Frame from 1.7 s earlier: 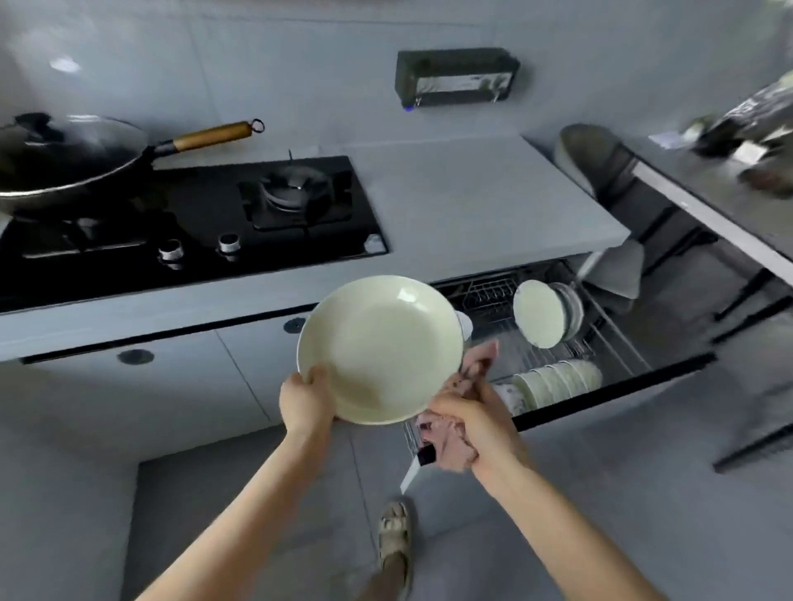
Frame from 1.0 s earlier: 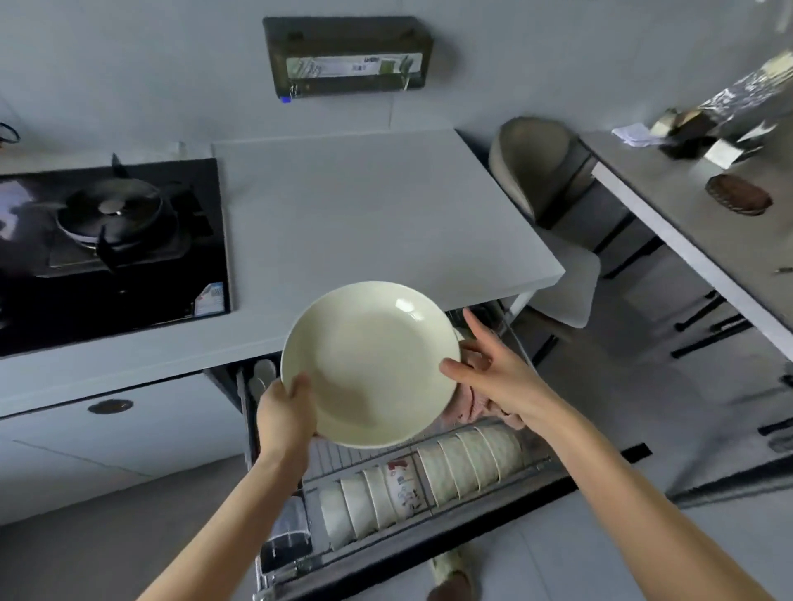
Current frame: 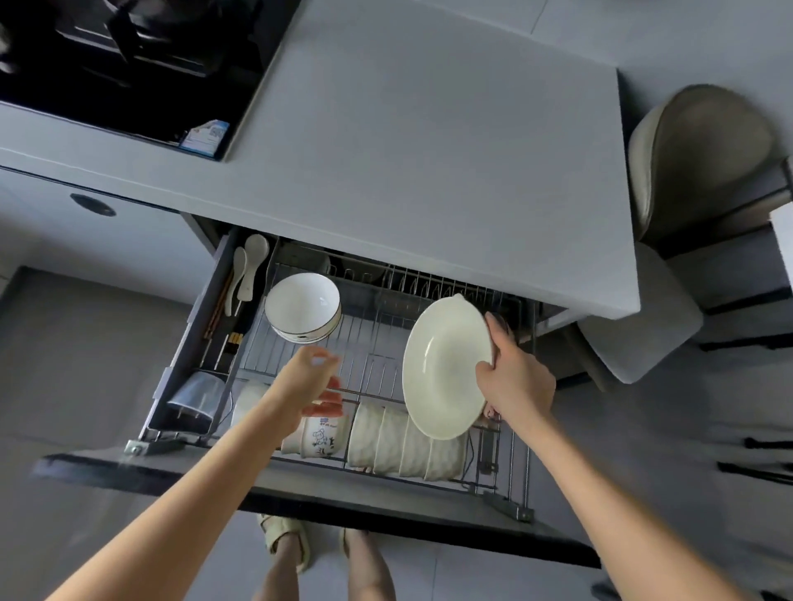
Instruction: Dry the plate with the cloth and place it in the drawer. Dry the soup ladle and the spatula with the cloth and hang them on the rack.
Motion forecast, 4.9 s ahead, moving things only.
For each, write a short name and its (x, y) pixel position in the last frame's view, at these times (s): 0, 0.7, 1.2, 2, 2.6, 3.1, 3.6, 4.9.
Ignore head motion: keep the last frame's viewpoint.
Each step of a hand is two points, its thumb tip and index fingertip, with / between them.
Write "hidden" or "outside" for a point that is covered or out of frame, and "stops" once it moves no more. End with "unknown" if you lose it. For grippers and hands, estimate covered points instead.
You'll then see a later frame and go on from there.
cream ceramic plate: (446, 367) (431, 342) (431, 342) (421, 341) (381, 373) hidden hidden hidden
dusty pink drying cloth: (492, 413) (494, 376) (494, 351) (491, 348) (145, 319) outside hidden hidden
left hand: (339, 359)/(338, 358) (309, 356)/(307, 351) (306, 357)/(310, 362) (306, 362)/(310, 366) (92, 384)/(106, 382) outside unknown
right hand: (488, 361)/(489, 307) (458, 342)/(468, 302) (456, 335)/(467, 296) (441, 328)/(448, 290) (137, 329)/(113, 262) outside unknown

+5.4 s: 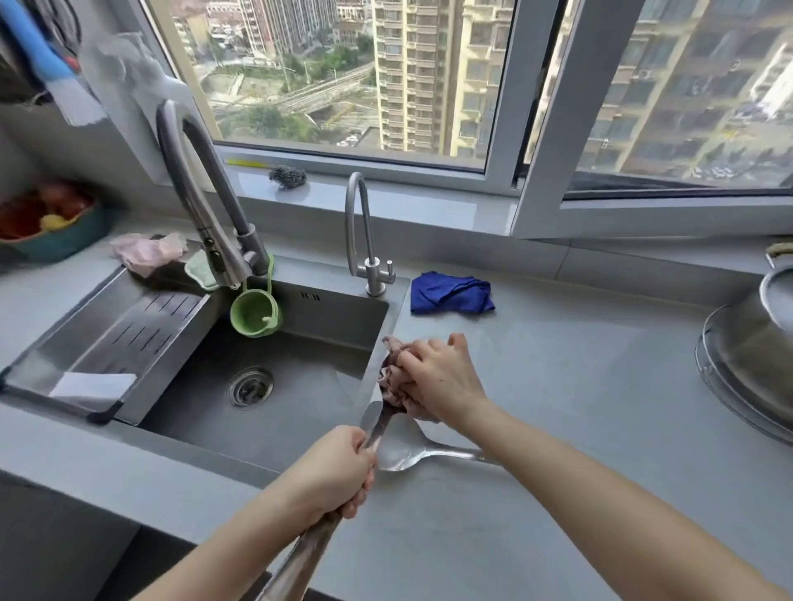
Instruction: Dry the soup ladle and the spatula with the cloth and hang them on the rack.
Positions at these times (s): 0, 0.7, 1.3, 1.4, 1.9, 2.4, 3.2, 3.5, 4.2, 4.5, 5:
dusty pink drying cloth: (399, 378) (448, 337) (499, 304) (431, 333) (495, 328) (468, 323) (585, 307) (601, 316) (581, 339) (523, 314) (551, 412)
steel soup ladle with wooden handle: (359, 459) (389, 421) (376, 378) (386, 386) (466, 388) (489, 356) (470, 342) (472, 356) (435, 292) (499, 324) (558, 437)
left hand: (361, 450)/(375, 458) (399, 411)/(408, 419) (395, 378)/(413, 379) (416, 383)/(431, 385) (440, 408)/(434, 434) (468, 391)/(475, 412) (401, 374)/(401, 377) (395, 396)/(402, 389) (426, 337)/(435, 354) (482, 362)/(503, 391) (456, 294)/(448, 314)
right hand: (406, 391)/(401, 362) (440, 309)/(462, 315) (485, 305)/(510, 277) (432, 342)/(435, 305) (485, 325)/(498, 324) (463, 320)/(477, 302) (566, 259)/(549, 272) (586, 272)/(574, 285) (621, 306)/(592, 300) (545, 270)/(515, 277) (502, 411)/(500, 406)

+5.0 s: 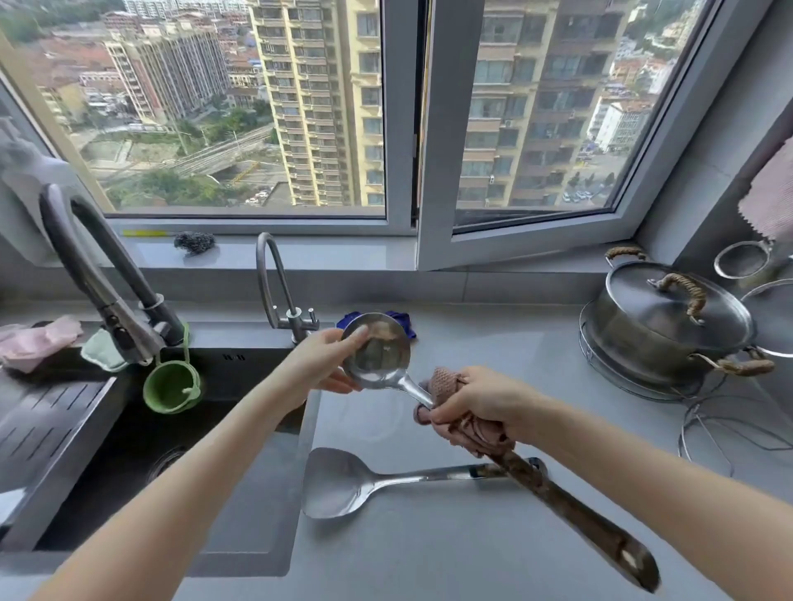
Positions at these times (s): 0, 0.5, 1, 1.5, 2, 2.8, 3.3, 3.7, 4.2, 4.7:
dusty pink drying cloth: (466, 415) (545, 470) (657, 437) (710, 403) outside outside outside outside outside (749, 432)
steel soup ladle with wooden handle: (477, 436) (446, 450) (450, 357) (674, 328) outside outside outside outside outside outside
left hand: (371, 329)/(368, 349) (338, 363)/(341, 381) (336, 361)/(337, 367) (520, 336)/(529, 345) (661, 387)/(658, 403) (775, 327)/(785, 323) (769, 317)/(777, 314) (751, 315)/(752, 310) (686, 322)/(694, 323) (610, 365)/(608, 373)
right hand: (426, 424)/(426, 421) (523, 498)/(515, 468) (636, 459)/(628, 380) (727, 333)/(754, 300) outside outside outside outside outside (773, 383)/(765, 391)

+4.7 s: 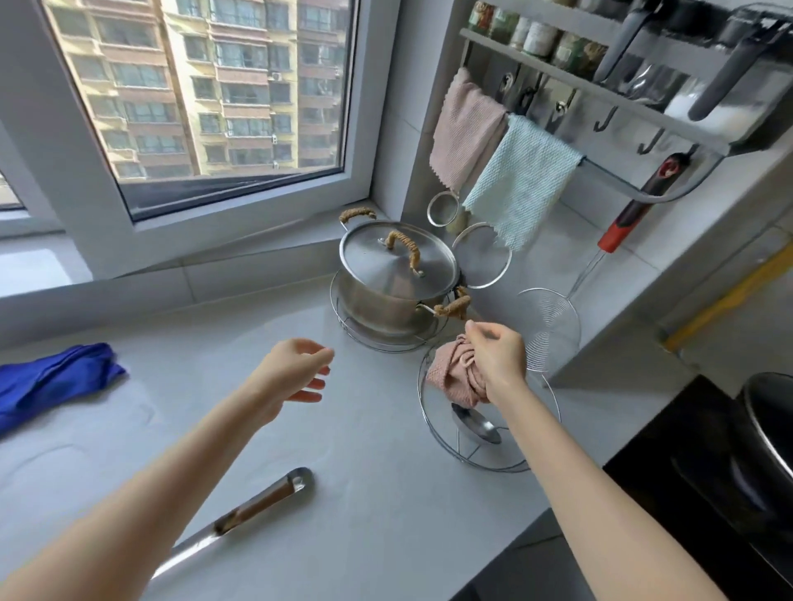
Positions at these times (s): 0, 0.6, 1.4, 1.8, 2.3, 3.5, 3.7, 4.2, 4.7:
dusty pink drying cloth: (457, 369) (430, 359) (459, 312) (452, 294) (446, 287) (297, 402) (285, 425) (260, 449) outside
steel soup ladle with wooden handle: (468, 411) (468, 411) (556, 313) (602, 242) (592, 244) hidden hidden hidden hidden
steel spatula with wooden handle: (198, 540) (198, 540) (198, 540) (198, 540) (198, 540) (198, 540) (160, 564) outside outside
left hand: (335, 350)/(336, 358) (443, 350)/(419, 312) (474, 301)/(449, 258) (473, 285)/(443, 241) (462, 275)/(434, 234) (159, 558)/(163, 579) (163, 552)/(160, 567) outside outside
right hand: (466, 321)/(462, 330) (482, 322)/(491, 311) (549, 300)/(542, 303) (594, 239)/(586, 241) (585, 238)/(574, 242) (294, 403)/(286, 362) (282, 424)/(270, 385) (252, 441)/(240, 404) outside

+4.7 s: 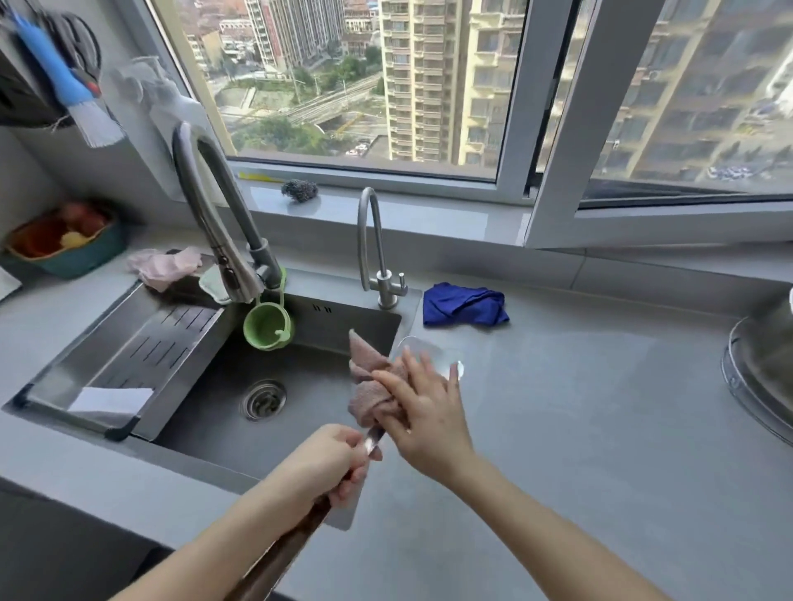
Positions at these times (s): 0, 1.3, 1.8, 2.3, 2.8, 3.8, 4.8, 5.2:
dusty pink drying cloth: (374, 382) (481, 321) (526, 353) (526, 351) (504, 429) (691, 540) (714, 320) (635, 357)
steel spatula with wooden handle: (362, 452) (381, 404) (411, 394) (533, 423) (522, 419) (506, 389) (577, 445) (426, 366)
left hand: (357, 453)/(375, 459) (393, 399)/(398, 418) (426, 385)/(438, 398) (473, 315)/(461, 341) (460, 245)/(443, 256) (397, 286)/(389, 289) (623, 408)/(626, 433) (463, 317)/(472, 339)
right hand: (384, 406)/(375, 369) (468, 333)/(468, 266) (568, 313)/(554, 315) (508, 342)/(511, 336) (495, 416)/(489, 403) (665, 559)/(671, 531) (676, 297)/(709, 320) (618, 304)/(599, 332)

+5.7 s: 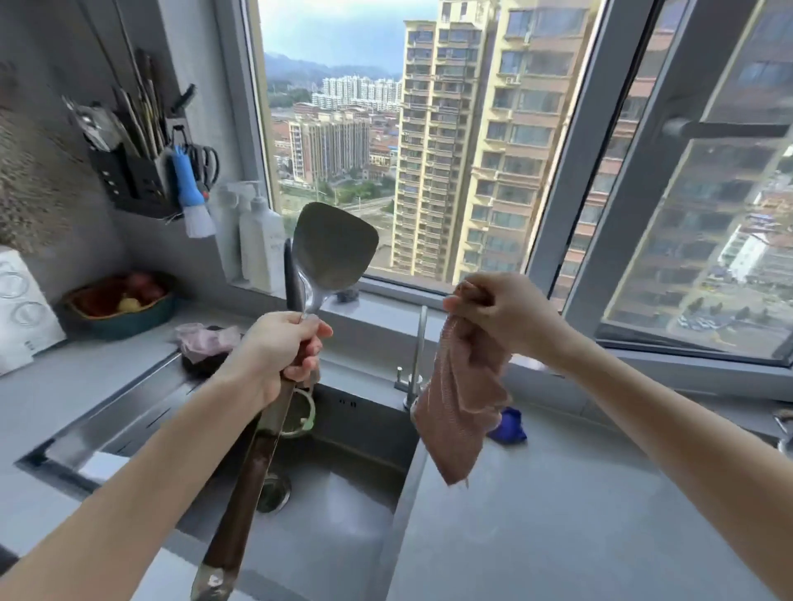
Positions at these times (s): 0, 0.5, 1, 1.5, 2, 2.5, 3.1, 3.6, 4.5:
dusty pink drying cloth: (461, 390) (286, 254) (263, 265) hidden hidden hidden hidden hidden hidden
steel spatula with wooden handle: (285, 390) (160, 328) (328, 311) outside outside outside outside outside outside
left hand: (315, 320)/(329, 335) (178, 253)/(195, 262) (337, 250)/(354, 257) (737, 353)/(748, 360) outside outside outside outside outside
right hand: (439, 303)/(457, 313) (302, 176)/(313, 183) (358, 284)/(350, 306) outside outside outside outside outside outside

